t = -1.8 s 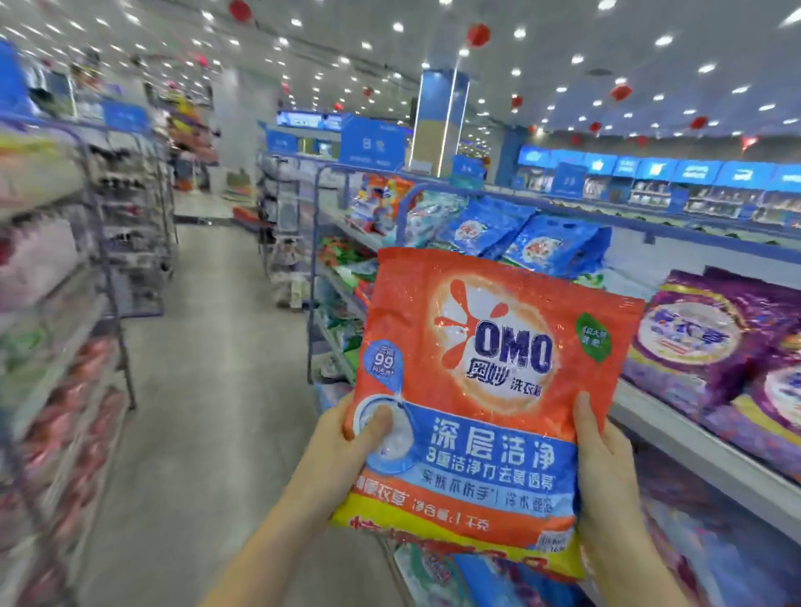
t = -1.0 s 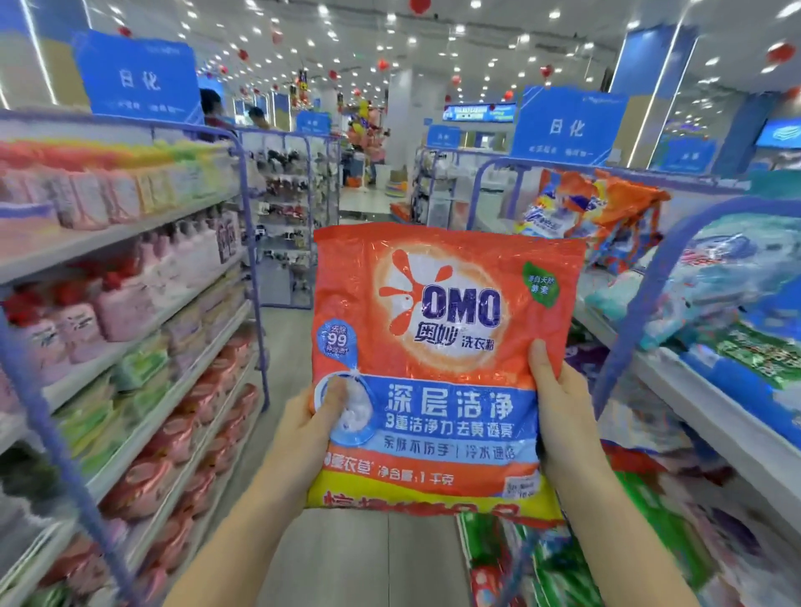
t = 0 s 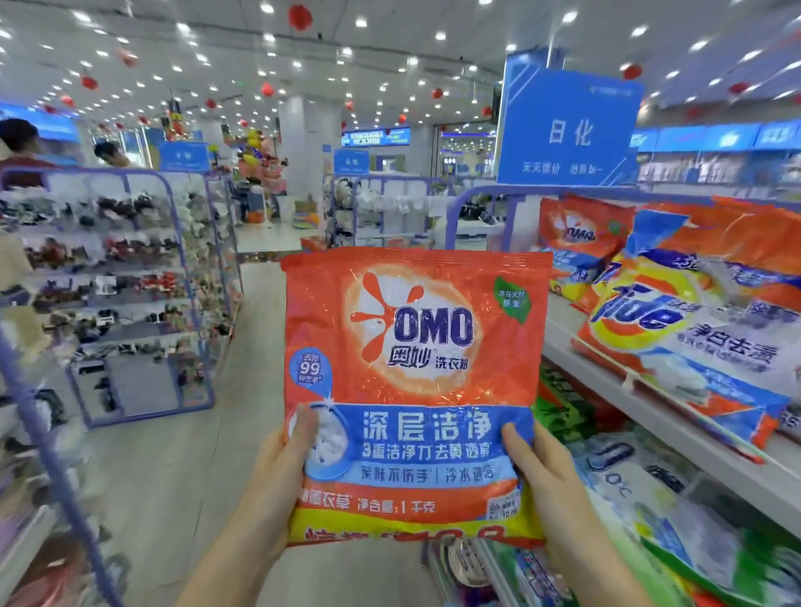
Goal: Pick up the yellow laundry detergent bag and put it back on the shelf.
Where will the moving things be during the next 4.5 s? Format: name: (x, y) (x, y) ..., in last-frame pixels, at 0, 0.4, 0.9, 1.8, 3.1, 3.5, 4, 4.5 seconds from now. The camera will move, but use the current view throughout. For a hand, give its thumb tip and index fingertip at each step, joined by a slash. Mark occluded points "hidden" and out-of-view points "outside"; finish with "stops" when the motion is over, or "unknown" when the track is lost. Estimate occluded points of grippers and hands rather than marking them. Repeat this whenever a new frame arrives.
orange OMO detergent bag: (413, 394) (445, 279) (498, 238) (554, 259) (520, 247) hidden hidden hidden
green and white Ariel detergent bag: hidden hidden hidden hidden (716, 540) (716, 540) (747, 568) (777, 568)
left hand: (312, 408)/(336, 406) (385, 281)/(399, 291) (460, 234)/(479, 244) (526, 243)/(526, 249) (520, 298)/(529, 315) (551, 398)/(539, 410) (698, 598)/(718, 542) (731, 536)/(727, 522)
right hand: (501, 432)/(475, 412) (491, 296)/(480, 292) (517, 253)/(517, 252) (579, 258)/(590, 281) (491, 411)/(493, 437) outside outside outside

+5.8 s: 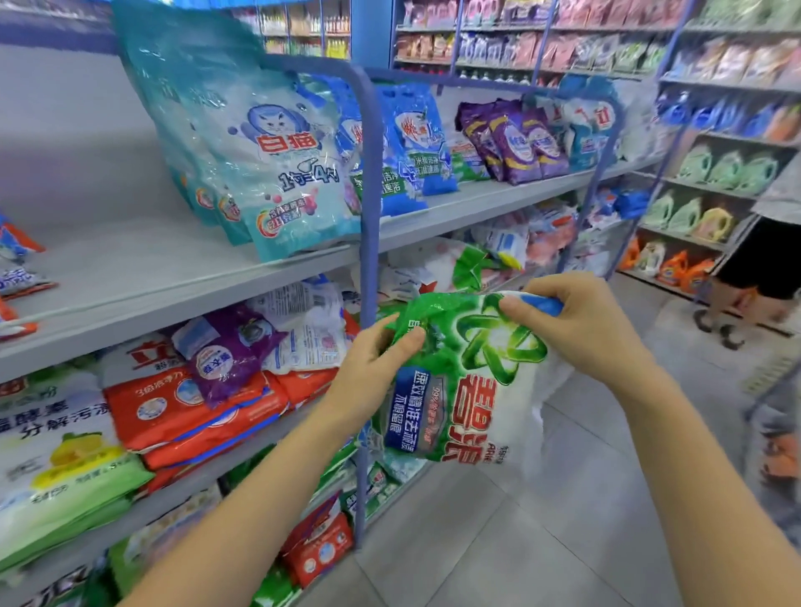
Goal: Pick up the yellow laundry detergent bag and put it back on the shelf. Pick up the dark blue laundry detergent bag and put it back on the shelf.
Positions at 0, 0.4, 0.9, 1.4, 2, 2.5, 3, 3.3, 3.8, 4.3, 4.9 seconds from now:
green and white Ariel detergent bag: (466, 378) (524, 341) (595, 334) (633, 282) (570, 188) (521, 133) (477, 152) stops
left hand: (430, 333)/(445, 319) (487, 281)/(504, 269) (479, 281)/(478, 327) (540, 332)/(550, 318) (550, 184)/(553, 184) (508, 130)/(499, 137) (460, 147)/(458, 152) (449, 147)/(436, 156) (475, 134)/(463, 122) (484, 251)/(495, 238) (487, 262)/(481, 253)
right hand: (496, 298)/(537, 329) (598, 311)/(564, 307) (680, 286)/(652, 310) (615, 230)/(635, 225) (569, 130)/(582, 105) (551, 115)/(536, 129) (494, 136)/(482, 152) (481, 149)/(475, 151) (525, 131)/(520, 118) (532, 245)/(527, 236) (516, 251)/(508, 243)

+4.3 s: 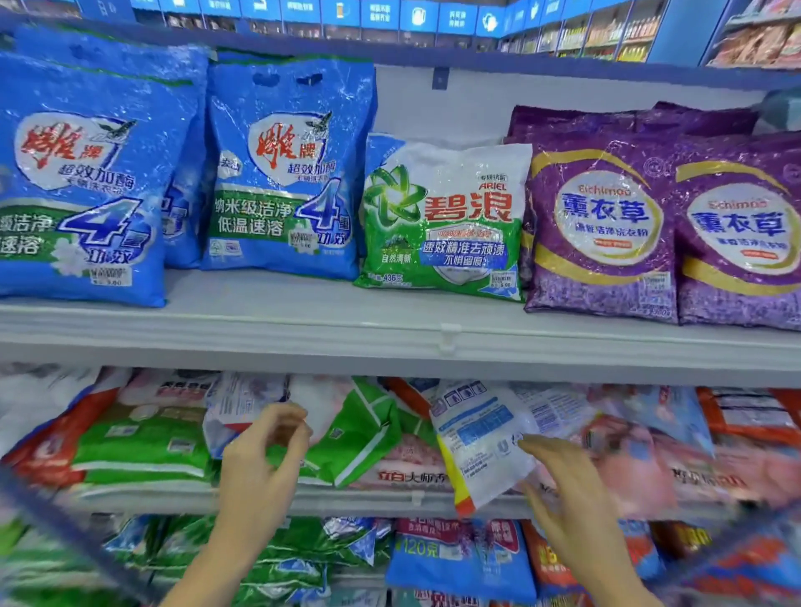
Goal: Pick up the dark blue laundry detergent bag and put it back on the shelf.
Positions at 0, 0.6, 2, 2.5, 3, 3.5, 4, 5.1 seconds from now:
orange OMO detergent bag: (494, 432) (504, 423) (501, 344) (526, 228) (397, 132) (334, 203) (326, 196) (312, 109)
left hand: (308, 430)/(316, 421) (374, 445)/(378, 419) (422, 493)/(441, 406) (391, 202)/(374, 234) (408, 7)/outside (345, 135)/(295, 81) (195, 64)/(217, 91) (244, 206)/(232, 176)
right hand: (508, 473)/(519, 442) (512, 451)/(492, 424) (680, 88)/(619, 188) (750, 170)/(709, 168) (488, 51)/(491, 48) (425, 80)/(433, 96) (429, 71)/(419, 83) outside

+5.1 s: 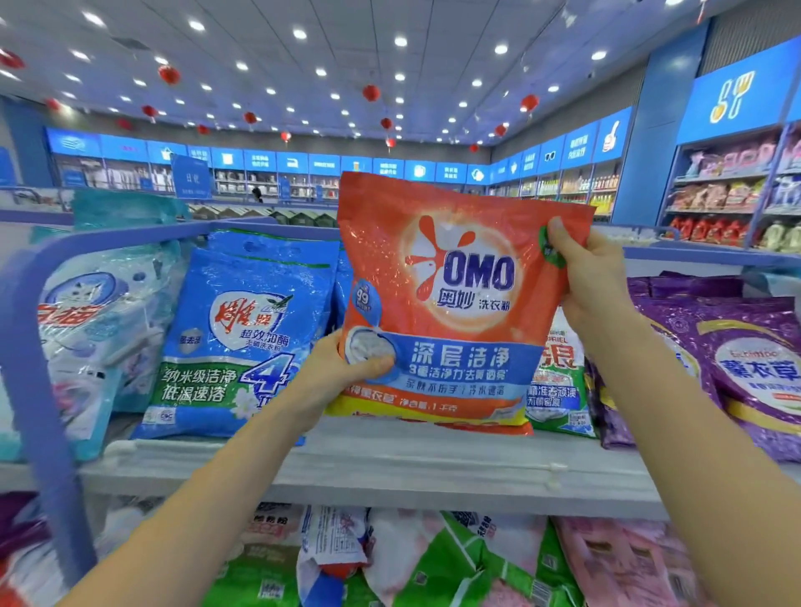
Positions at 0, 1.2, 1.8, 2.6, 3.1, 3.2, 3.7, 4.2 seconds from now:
orange OMO detergent bag: (451, 304) hidden hidden outside outside outside outside outside

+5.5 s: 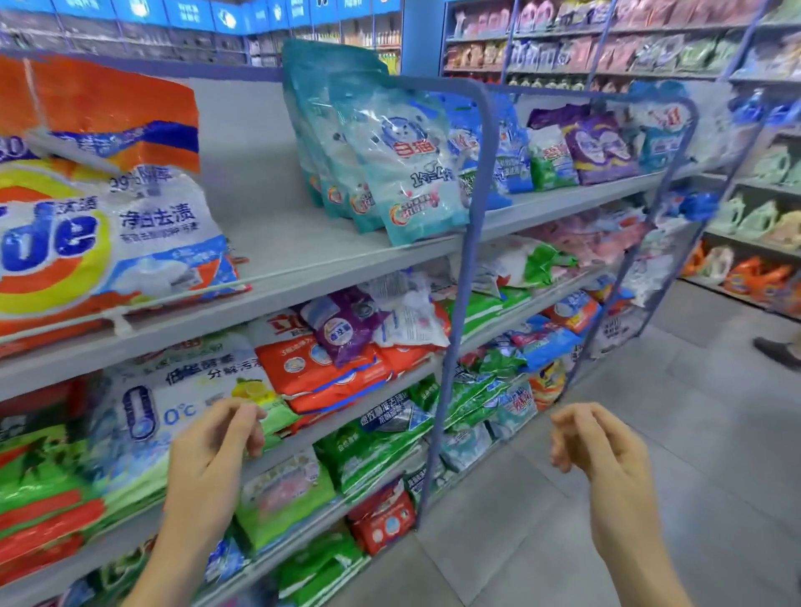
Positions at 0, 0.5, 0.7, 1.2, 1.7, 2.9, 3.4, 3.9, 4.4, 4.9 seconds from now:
purple Eichimoo detergent bag: (342, 323) (342, 323) (352, 322) (351, 320) (417, 315) (559, 266) (604, 235) (645, 216) (687, 191) (675, 149)
left hand: (251, 404)/(266, 431) (352, 348)/(352, 350) (368, 349)/(349, 330) (342, 329)/(335, 321) (406, 282)/(399, 305) (539, 197)/(507, 228) (584, 246)/(579, 239) (621, 208)/(620, 215) (671, 186)/(672, 195) (682, 157)/(660, 157)
right hand: (573, 407)/(547, 426) (606, 363)/(582, 365) (594, 328)/(572, 329) (543, 297)/(526, 303) (470, 309)/(467, 280) (594, 217)/(575, 233) (654, 188)/(637, 193) (697, 175)/(683, 179) (729, 193)/(706, 197) (705, 151)/(686, 166)

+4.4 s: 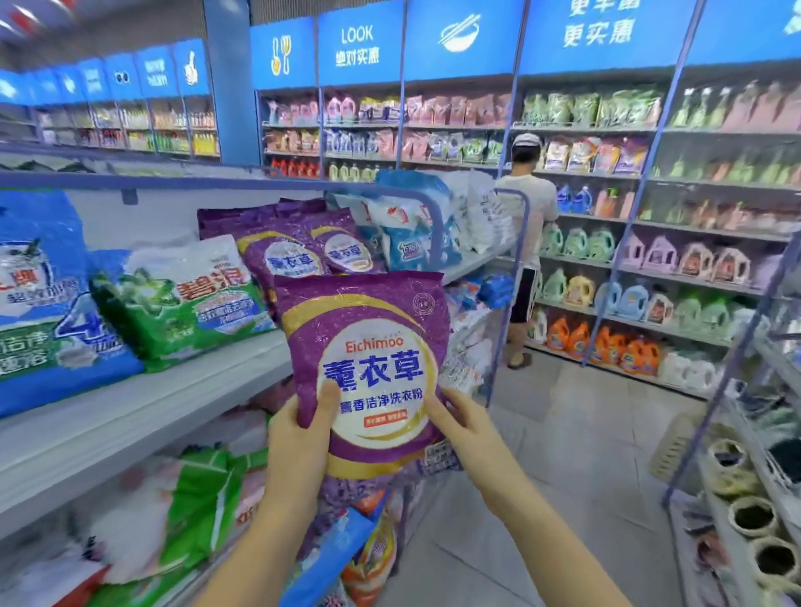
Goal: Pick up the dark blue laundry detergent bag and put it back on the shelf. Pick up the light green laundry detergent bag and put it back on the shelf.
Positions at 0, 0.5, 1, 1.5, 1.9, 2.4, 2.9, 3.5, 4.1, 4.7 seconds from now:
purple Eichimoo detergent bag: (372, 379) (389, 273) (365, 235) (367, 263) stops
pink and light blue OMO detergent bag: hidden hidden (366, 355) (366, 355) (366, 355) (366, 355) hidden hidden (415, 352) (419, 327)
left hand: (331, 380)/(343, 392) (384, 293)/(367, 287) (358, 247)/(354, 245) (355, 273)/(337, 265) (358, 268)/(335, 262) (361, 349)/(370, 336) (343, 436)/(347, 425) (322, 449)/(323, 438) (409, 394)/(367, 375) (408, 323)/(398, 326)
right hand: (424, 399)/(409, 384) (424, 276)/(414, 295) (388, 234)/(384, 235) (386, 259)/(385, 241) (383, 257)/(382, 238) (423, 314)/(413, 311) (349, 368)/(348, 352) (355, 335)/(365, 341) (428, 317)/(434, 328) (454, 269)/(451, 252)

